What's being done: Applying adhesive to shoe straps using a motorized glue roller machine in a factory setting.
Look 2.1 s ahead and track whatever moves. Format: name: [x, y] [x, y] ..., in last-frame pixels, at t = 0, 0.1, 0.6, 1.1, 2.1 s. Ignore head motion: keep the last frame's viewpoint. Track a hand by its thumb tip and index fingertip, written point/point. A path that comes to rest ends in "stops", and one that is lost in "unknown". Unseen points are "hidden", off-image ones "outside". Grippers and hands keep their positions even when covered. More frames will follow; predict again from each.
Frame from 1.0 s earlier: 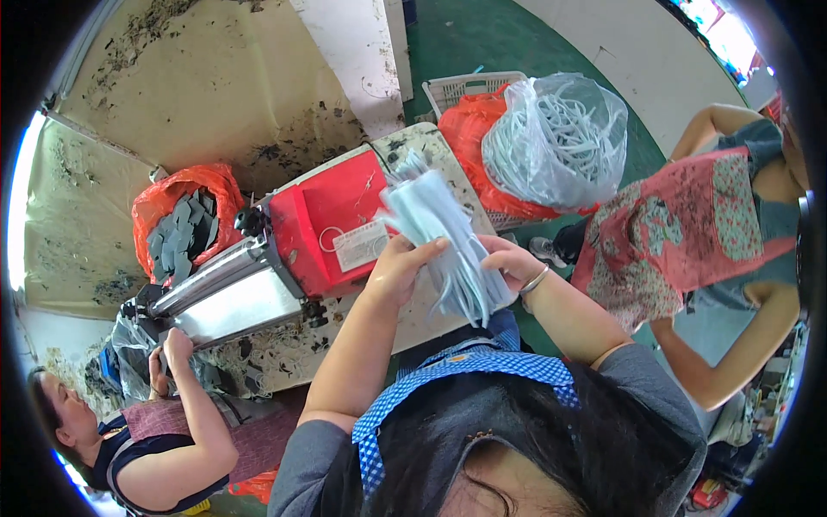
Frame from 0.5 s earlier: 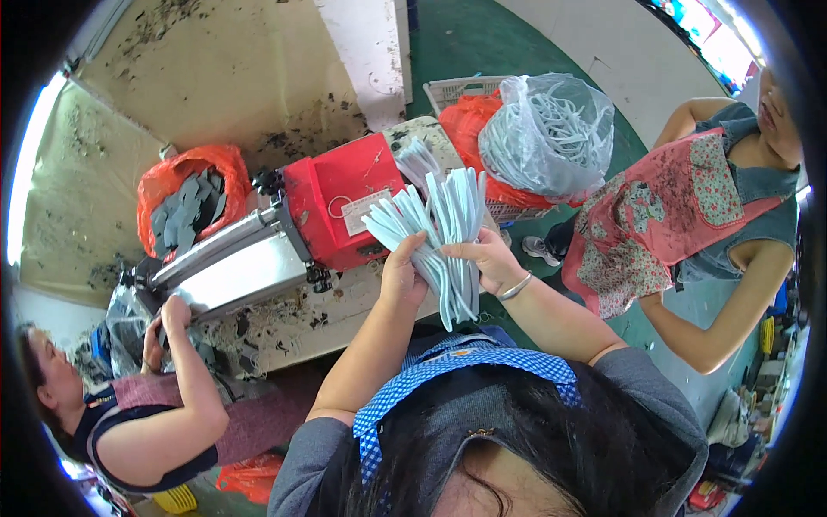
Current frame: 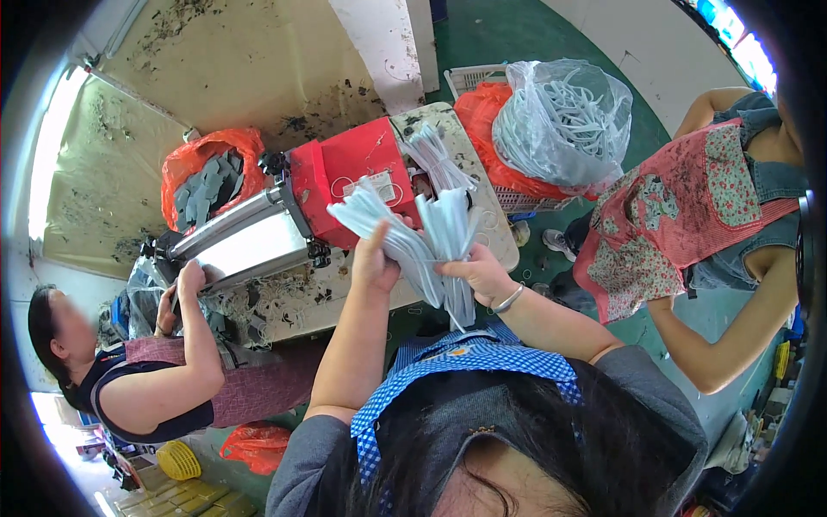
bundle of pale blue shoe straps: [394, 240] [385, 238] [361, 250] [413, 267] [325, 278]
bundle of pale blue shoe straps: [452, 252] [446, 257] [458, 225] [470, 232] hidden
left hand: [384, 218]/[391, 214] [383, 216]/[387, 213] [362, 229]/[357, 223] [417, 249]/[411, 240] [314, 259]/[318, 252]
right hand: [440, 270]/[435, 248] [439, 279]/[434, 256] [461, 242]/[457, 213] [421, 272]/[411, 250] [401, 227]/[400, 224]

